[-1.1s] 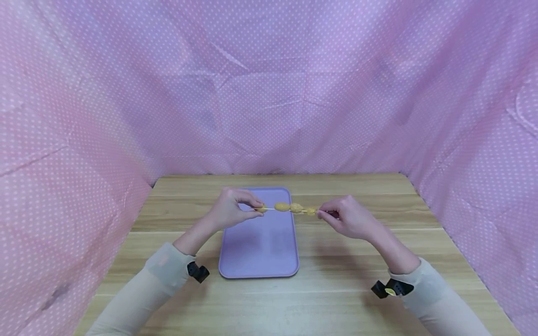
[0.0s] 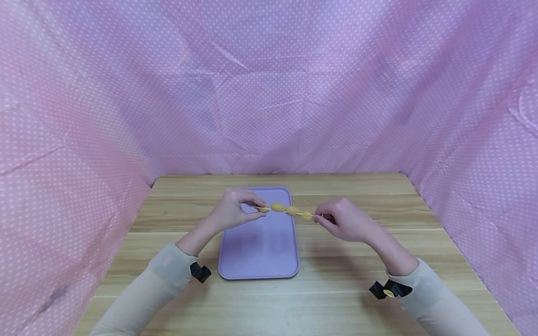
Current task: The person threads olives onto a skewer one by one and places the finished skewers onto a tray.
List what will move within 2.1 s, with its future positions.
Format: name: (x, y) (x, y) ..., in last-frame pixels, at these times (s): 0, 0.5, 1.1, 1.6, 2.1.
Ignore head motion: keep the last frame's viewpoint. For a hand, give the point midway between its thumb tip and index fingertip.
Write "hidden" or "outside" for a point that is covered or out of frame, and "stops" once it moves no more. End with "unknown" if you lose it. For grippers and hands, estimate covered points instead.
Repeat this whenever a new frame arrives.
yellow olive: (263, 210) (264, 210) (268, 197) (280, 183) (281, 192)
left hand: (263, 212) (263, 213) (257, 193) (226, 206) (223, 227)
right hand: (315, 224) (314, 231) (316, 226) (303, 229) (285, 238)

